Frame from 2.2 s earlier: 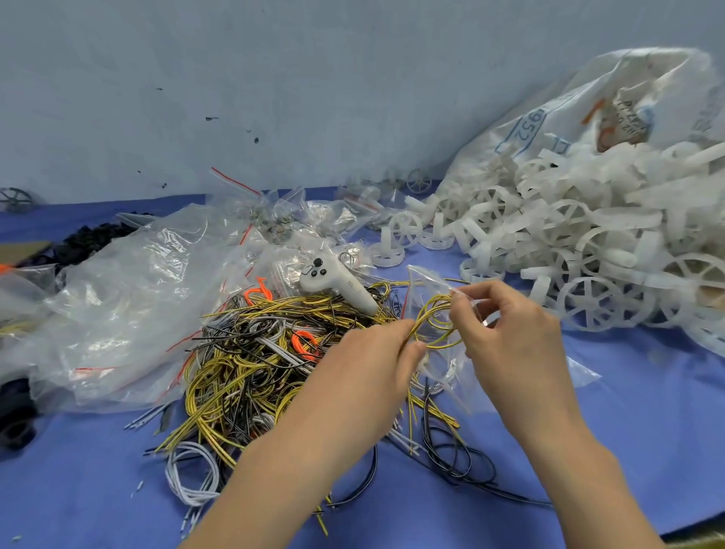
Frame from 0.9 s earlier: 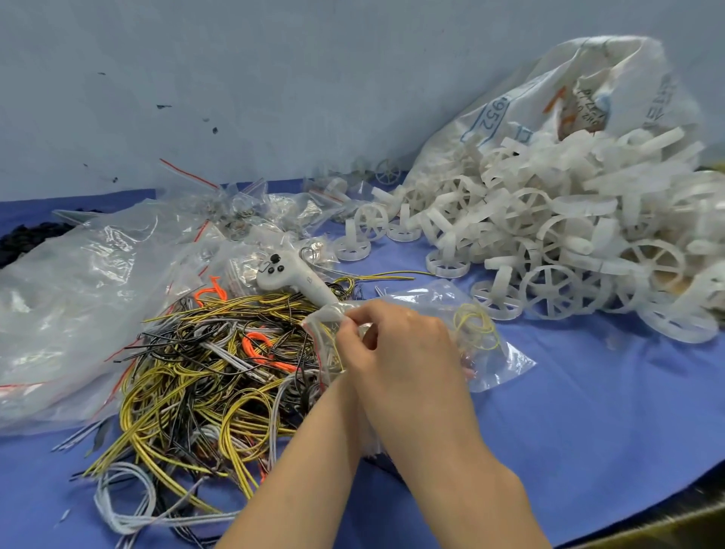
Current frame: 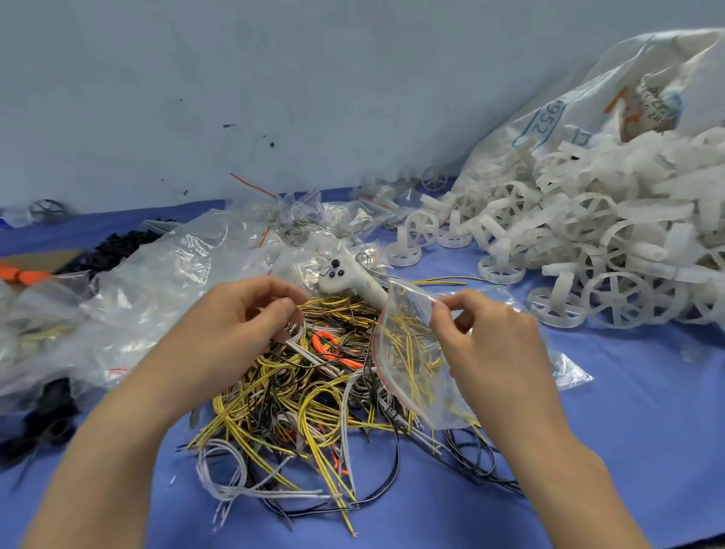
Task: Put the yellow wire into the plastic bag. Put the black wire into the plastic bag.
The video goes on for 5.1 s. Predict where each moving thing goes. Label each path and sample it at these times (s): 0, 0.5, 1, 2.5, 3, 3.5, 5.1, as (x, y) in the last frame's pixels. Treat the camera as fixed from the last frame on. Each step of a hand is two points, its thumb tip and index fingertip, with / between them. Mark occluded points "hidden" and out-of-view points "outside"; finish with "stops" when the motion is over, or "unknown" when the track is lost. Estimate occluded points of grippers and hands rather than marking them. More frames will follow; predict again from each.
clear zip bag with red stripe: (459, 357) (447, 358) (449, 355) (494, 342) (497, 350) (483, 346) (479, 348)
coiled black wire: hidden (263, 335) (269, 299) hidden hidden hidden hidden
left hand: (290, 300)/(312, 303) (263, 338)/(267, 336) (255, 276)/(262, 291) (427, 330)/(450, 328) unknown
right hand: (436, 301)/(429, 317) (425, 306)/(418, 322) (431, 305)/(426, 322) (409, 317)/(398, 312) (399, 323)/(387, 309) (431, 299)/(419, 290) (411, 303)/(406, 327)

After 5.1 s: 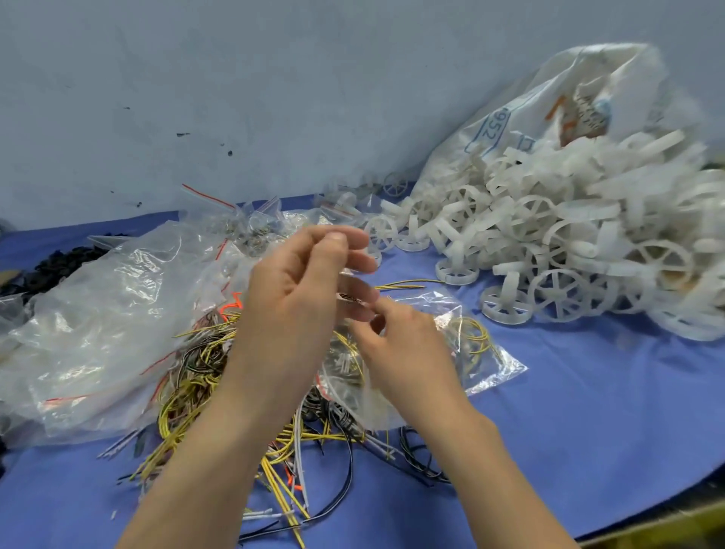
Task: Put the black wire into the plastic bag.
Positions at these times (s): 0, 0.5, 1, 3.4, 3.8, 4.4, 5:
clear zip bag with red stripe: (425, 351) (433, 351) (441, 352) hidden hidden (482, 350) (448, 345)
white plastic spoked wheel: (506, 303) (514, 305) (518, 226) hidden hidden hidden hidden
white plastic spoked wheel: (557, 294) (557, 294) (557, 294) (557, 294) (546, 294) (490, 186) (373, 299)
left hand: (340, 239)/(375, 243) (501, 284)/(507, 266) (485, 203)/(486, 220) (549, 248)/(536, 272) (537, 296)/(514, 273) (468, 168)/(473, 190) (381, 313)/(393, 315)

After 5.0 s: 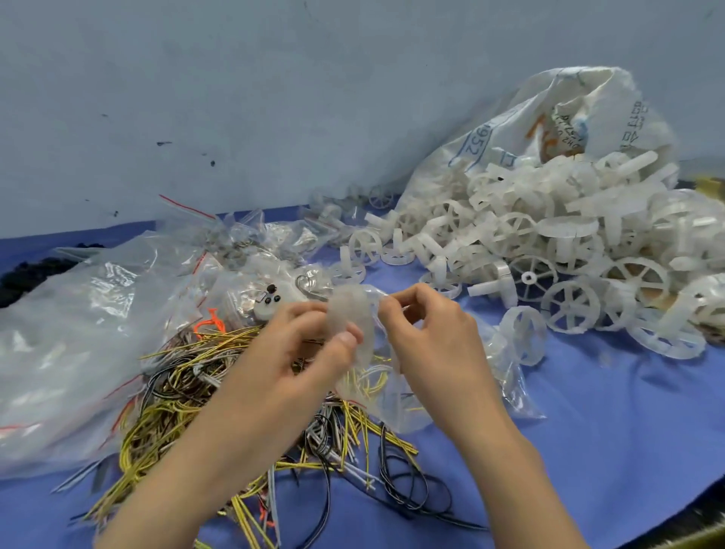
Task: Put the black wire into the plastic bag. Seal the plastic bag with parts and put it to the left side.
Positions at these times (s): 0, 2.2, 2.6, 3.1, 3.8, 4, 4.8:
clear zip bag with red stripe: (431, 368) (411, 361) (404, 361) (407, 356) (397, 344) (397, 343) (399, 351)
small bag of metal parts: hidden (247, 243) (247, 243) (247, 243) (275, 242) (247, 206) (284, 280)
left hand: (359, 338)/(373, 338) (312, 299)/(338, 293) (230, 299)/(233, 302) (215, 267)/(214, 270) (233, 229)/(231, 242) (208, 183)/(223, 197) (266, 287)/(282, 267)
right hand: (382, 297)/(384, 319) (375, 296)/(379, 315) (367, 295)/(370, 315) (373, 290)/(376, 311) (371, 276)/(374, 296) (371, 277)/(373, 297) (376, 288)/(382, 313)

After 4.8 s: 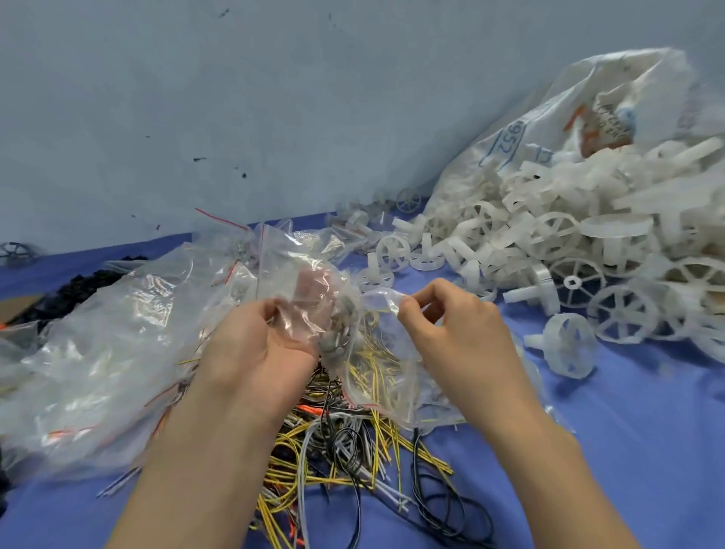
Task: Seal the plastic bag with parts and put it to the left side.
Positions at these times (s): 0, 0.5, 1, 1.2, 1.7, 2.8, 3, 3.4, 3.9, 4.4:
clear zip bag with red stripe: (431, 364) (444, 364) (436, 361) (432, 362) (446, 381) (425, 378) (426, 379) (436, 377) (445, 381) (447, 384)
small bag of metal parts: (308, 294) (374, 324) (377, 344) (393, 369) hidden hidden hidden hidden hidden hidden
left hand: (293, 299)/(308, 277) (364, 303)/(375, 306) (374, 317)/(380, 318) (394, 341)/(418, 347) (396, 411)/(405, 396) (300, 316)/(326, 317) (281, 315)/(308, 313) (252, 311)/(278, 308) (233, 317)/(261, 316) (222, 337)/(251, 333)
right hand: (405, 298)/(411, 324) (409, 280)/(414, 306) (404, 276)/(411, 302) (393, 281)/(402, 307) (365, 312)/(378, 337) (362, 300)/(372, 325) (368, 296)/(372, 320) (333, 331)/(342, 344) (319, 365)/(328, 370) (318, 374)/(324, 381)

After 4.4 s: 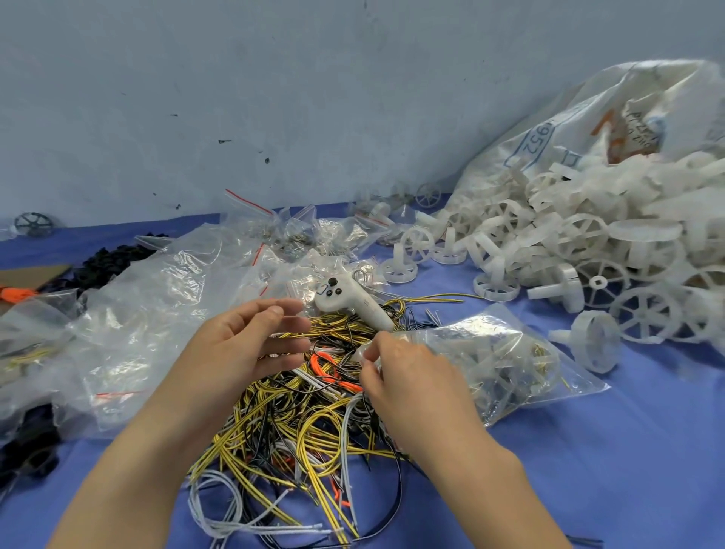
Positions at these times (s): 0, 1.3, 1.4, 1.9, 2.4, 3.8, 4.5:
clear zip bag with red stripe: (487, 368) (483, 372) (476, 371) (470, 373) (480, 372) (492, 376) (478, 377)
small black plastic part: (38, 462) hidden hidden outside outside (400, 374) hidden
left hand: (276, 311)/(302, 309) (124, 332)/(156, 326) (66, 369)/(97, 358) (52, 463)/(29, 442) (12, 457)/(18, 474) (421, 364)/(423, 361) (366, 376)/(400, 332)
right hand: (363, 352)/(366, 360) (361, 327)/(368, 338) (359, 332)/(366, 339) (361, 339)/(366, 346) (373, 328)/(376, 335) (409, 310)/(410, 322) (430, 318)/(415, 326)

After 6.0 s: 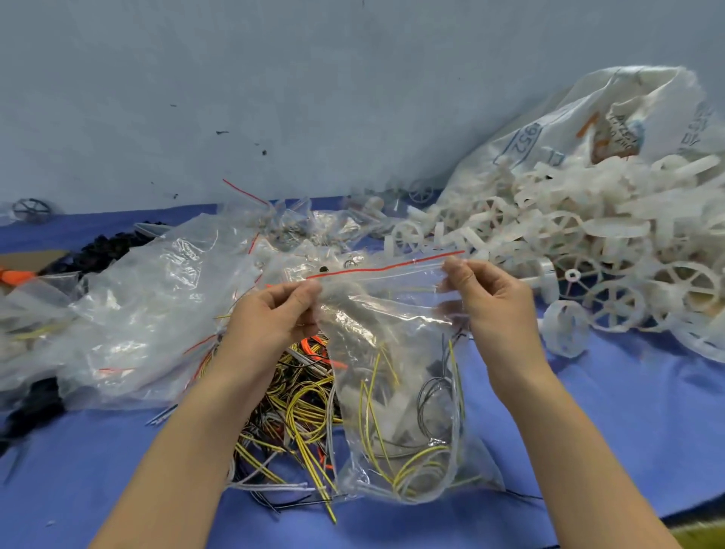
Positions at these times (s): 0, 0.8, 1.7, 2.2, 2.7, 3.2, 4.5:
coiled black wire: (437, 408) (442, 411) (442, 417) (441, 420) stops
left hand: (316, 285)/(325, 293) (331, 266)/(346, 280) (370, 269)/(371, 294) (373, 271)/(375, 290) (380, 274)/(382, 304) (399, 278)/(405, 293) (396, 272)/(397, 297)
right hand: (450, 258)/(441, 272) (435, 268)/(424, 281) (432, 268)/(424, 286) (430, 266)/(423, 283) (424, 271)/(415, 280) (415, 275)/(408, 284) (413, 274)/(404, 284)

